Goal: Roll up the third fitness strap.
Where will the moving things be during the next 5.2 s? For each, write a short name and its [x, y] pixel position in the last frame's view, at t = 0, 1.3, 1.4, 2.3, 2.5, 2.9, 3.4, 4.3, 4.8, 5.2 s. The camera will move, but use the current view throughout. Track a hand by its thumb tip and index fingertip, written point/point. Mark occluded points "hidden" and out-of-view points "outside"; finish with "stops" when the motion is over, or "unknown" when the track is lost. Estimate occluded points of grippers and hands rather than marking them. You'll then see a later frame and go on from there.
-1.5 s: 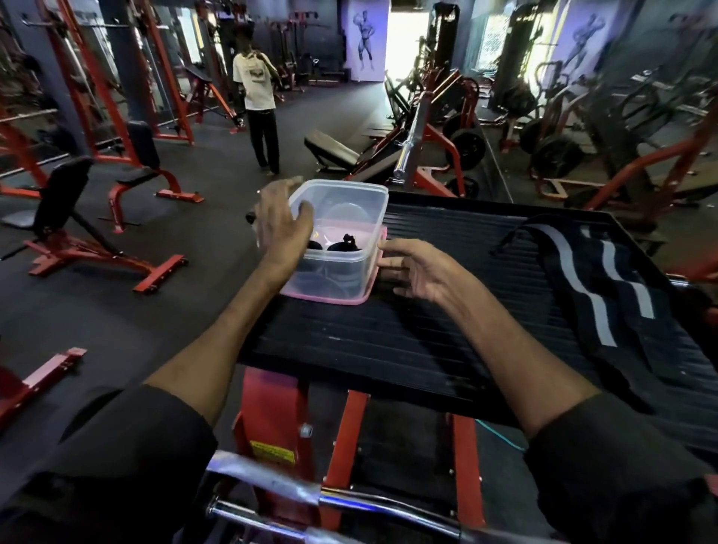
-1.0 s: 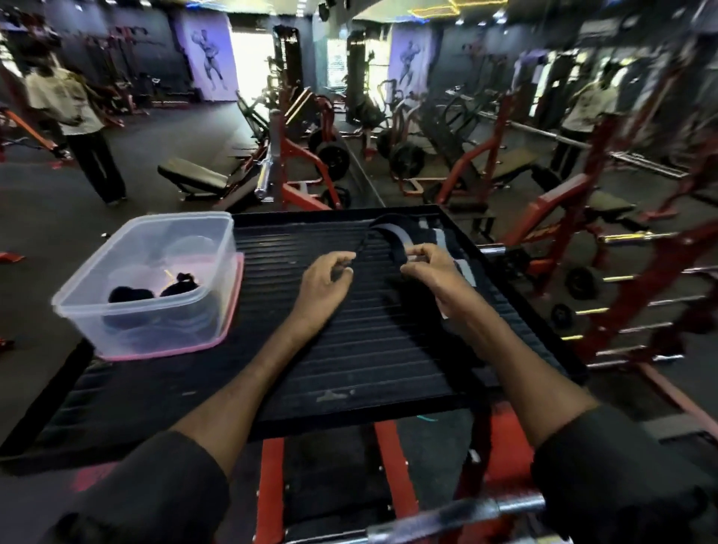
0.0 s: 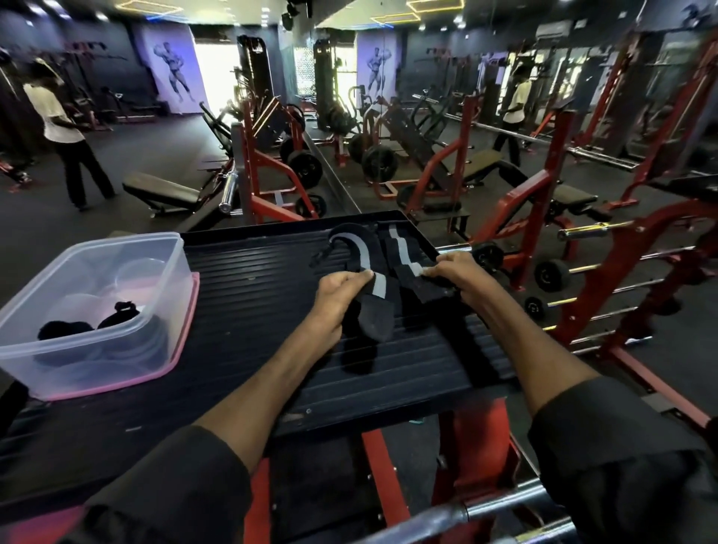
black fitness strap with grey stripe: [413, 267] [380, 386] stops
black fitness strap with grey stripe: [372, 278] [320, 387] stops
left hand: [373, 270]/[372, 291] [292, 378]/[278, 395] [290, 356]/[283, 367] [375, 284]/[382, 283] [366, 288]/[363, 273] [363, 288]/[367, 282] [362, 291]/[366, 281] [368, 293]/[366, 277] [363, 281]/[360, 272] [367, 292]/[362, 279]
right hand: [420, 277]/[426, 273] [412, 393]/[413, 362] [417, 364]/[421, 343] [391, 293]/[386, 284] [400, 291]/[386, 283] [384, 289]/[376, 273] [377, 278]/[375, 287] [385, 282]/[380, 275] [382, 275]/[376, 268] [384, 292]/[375, 278]

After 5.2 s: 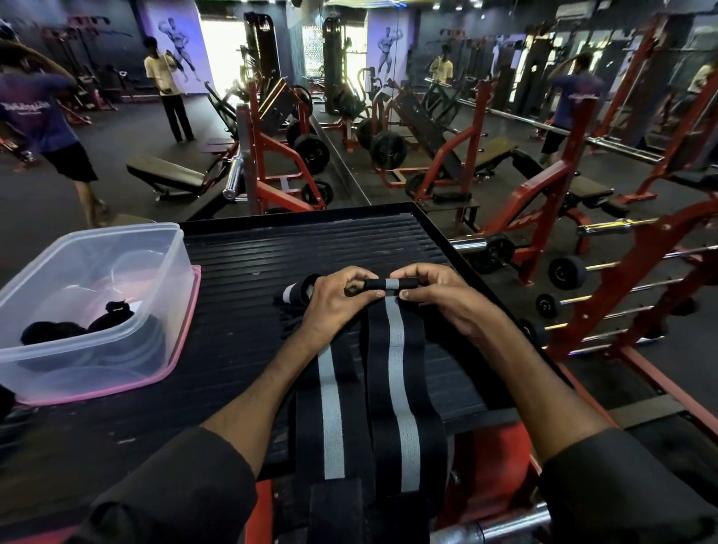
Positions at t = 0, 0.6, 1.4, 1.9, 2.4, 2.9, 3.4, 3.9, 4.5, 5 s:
black fitness strap with grey stripe: [399, 395] [400, 396] [401, 399] [401, 403] [401, 391] [415, 385] [420, 383] [412, 375] [412, 364] [400, 351]
left hand: [381, 294]/[376, 280] [381, 294]/[376, 277] [387, 300]/[388, 288] [385, 317]/[383, 300] [384, 302]/[383, 281] [392, 306]/[392, 295] [397, 323]/[396, 298] [394, 315]/[393, 289] [396, 325]/[393, 299] [392, 313]/[390, 289]
right hand: [399, 295]/[390, 278] [403, 275]/[391, 272] [399, 298]/[391, 287] [405, 319]/[391, 297] [400, 277]/[389, 297] [404, 294]/[399, 291] [412, 293]/[403, 276] [403, 295]/[403, 298] [408, 319]/[403, 292] [401, 293]/[405, 303]

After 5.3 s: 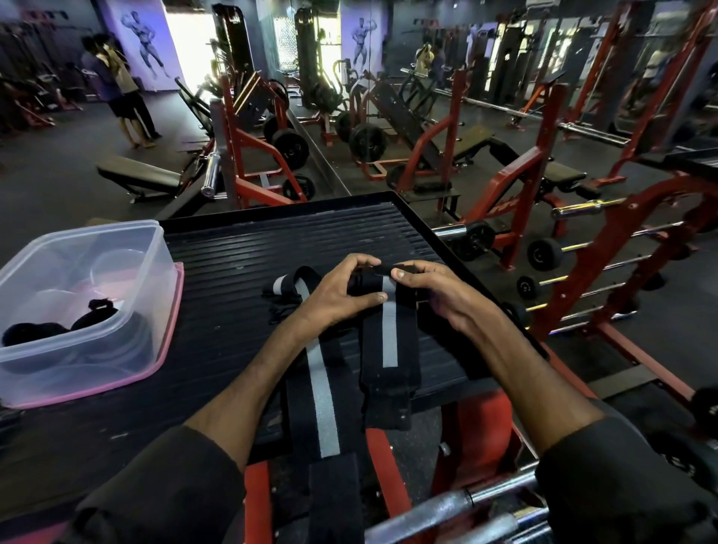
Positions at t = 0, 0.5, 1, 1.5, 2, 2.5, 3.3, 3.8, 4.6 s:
black fitness strap with grey stripe: [389, 330] [389, 327] [393, 327] [388, 321] [386, 314] [389, 310] [383, 305] [394, 296] [399, 282]
left hand: [383, 297]/[380, 266] [392, 277]/[378, 247] [382, 292]/[381, 270] [382, 307]/[373, 280] [380, 303]/[369, 270] [376, 285]/[376, 269] [380, 309]/[381, 271] [387, 313]/[381, 278] [391, 290]/[389, 272]
right hand: [391, 273]/[386, 277] [394, 260]/[387, 270] [390, 274]/[385, 267] [391, 294]/[380, 269] [389, 263]/[377, 280] [392, 267]/[386, 269] [390, 285]/[388, 279] [399, 294]/[393, 262] [400, 291]/[396, 262]

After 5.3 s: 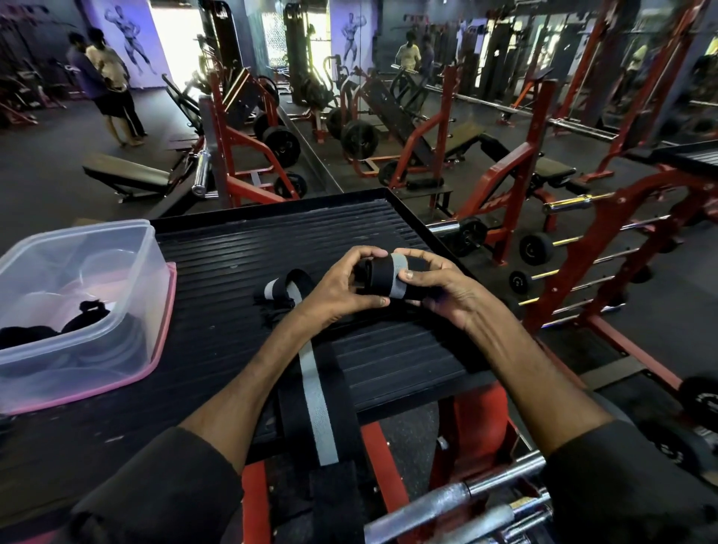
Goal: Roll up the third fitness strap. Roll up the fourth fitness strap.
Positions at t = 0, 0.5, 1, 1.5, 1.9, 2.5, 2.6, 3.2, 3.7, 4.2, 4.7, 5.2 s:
black fitness strap with grey stripe: [315, 394] [315, 394] [315, 394] [315, 394] [306, 383] [298, 373] [299, 373] [301, 374] [300, 373] [302, 376] [305, 379] [309, 381]
left hand: [387, 303]/[385, 256] [391, 296]/[385, 256] [365, 257]/[364, 231] [260, 256]/[259, 234] [241, 279]/[238, 254] [277, 274]/[279, 264] [277, 276]/[279, 268] [277, 274]/[281, 270] [274, 284]/[272, 269] [277, 288]/[274, 272] [280, 292]/[286, 285] [286, 304]/[282, 284]
right hand: [401, 277]/[393, 255] [403, 301]/[396, 266] [389, 293]/[403, 271] [356, 261]/[364, 226] [274, 305]/[267, 280] [287, 270]/[288, 273] [289, 272]/[288, 271] [287, 271]/[293, 270] [290, 267]/[285, 261] [286, 269]/[289, 277] [294, 287]/[289, 276] [291, 277]/[291, 282]

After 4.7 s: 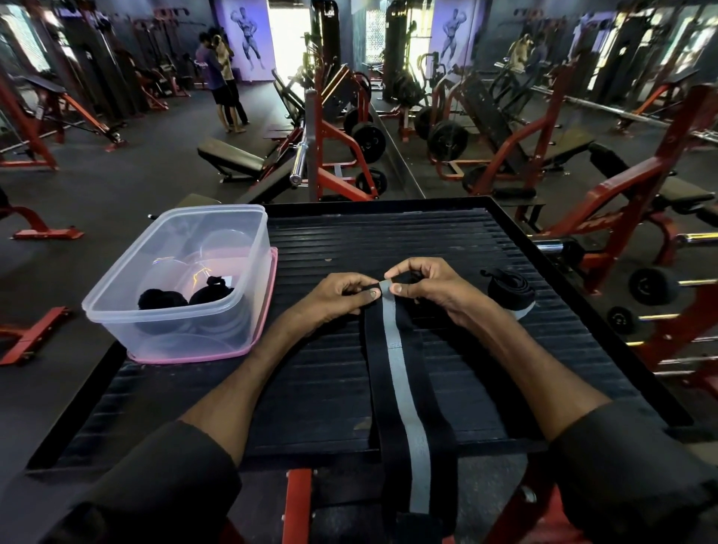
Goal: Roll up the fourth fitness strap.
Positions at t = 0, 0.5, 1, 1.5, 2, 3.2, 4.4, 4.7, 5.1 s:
black fitness strap with grey stripe: [403, 395] [405, 397] [403, 395] [407, 400] [408, 400] [419, 386] [410, 369] [406, 362] [401, 358]
left hand: [376, 295]/[382, 288] [381, 308]/[379, 286] [382, 298]/[376, 279] [382, 310]/[388, 296] [391, 317]/[388, 294] [380, 312]/[384, 296] [386, 314]/[383, 291] [384, 305]/[382, 277] [387, 299]/[388, 282]
right hand: [391, 292]/[387, 279] [390, 281]/[387, 285] [392, 278]/[393, 289] [393, 304]/[393, 287] [401, 291]/[396, 285] [402, 306]/[397, 288] [401, 305]/[392, 282] [395, 289]/[392, 286] [396, 295]/[392, 274]

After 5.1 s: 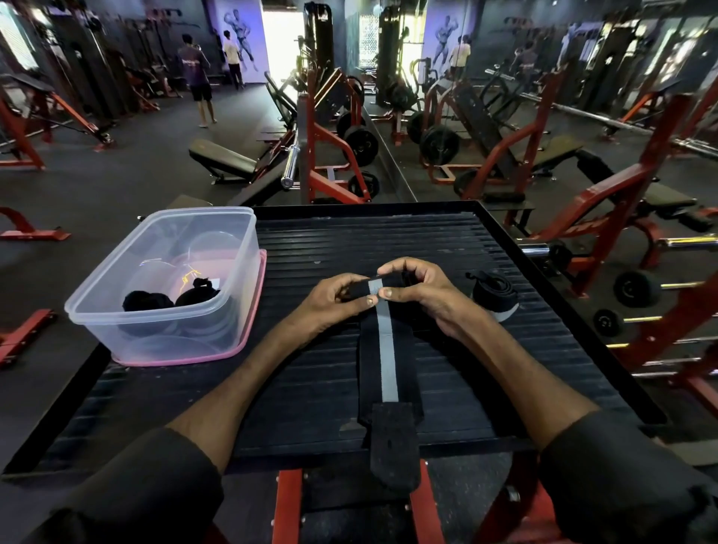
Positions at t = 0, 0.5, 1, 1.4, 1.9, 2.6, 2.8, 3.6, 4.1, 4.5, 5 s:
black fitness strap with grey stripe: [387, 359] [384, 356] [386, 340] [385, 333] [382, 309] [383, 299] [381, 299] [383, 282] [382, 280] [378, 297] [380, 295]
left hand: [374, 301]/[376, 285] [374, 303]/[369, 276] [372, 304]/[372, 280] [378, 315]/[372, 279] [372, 305]/[368, 281] [373, 304]/[375, 287] [374, 316]/[369, 287] [379, 301]/[372, 275] [379, 310]/[370, 264] [360, 275]/[355, 253] [392, 315]/[385, 274]
right hand: [383, 298]/[379, 276] [384, 275]/[373, 287] [384, 301]/[379, 276] [379, 286]/[380, 288] [386, 308]/[383, 272] [385, 310]/[381, 274] [389, 310]/[378, 270] [388, 303]/[382, 264] [384, 285]/[386, 266] [357, 309]/[369, 282] [464, 273]/[494, 219]

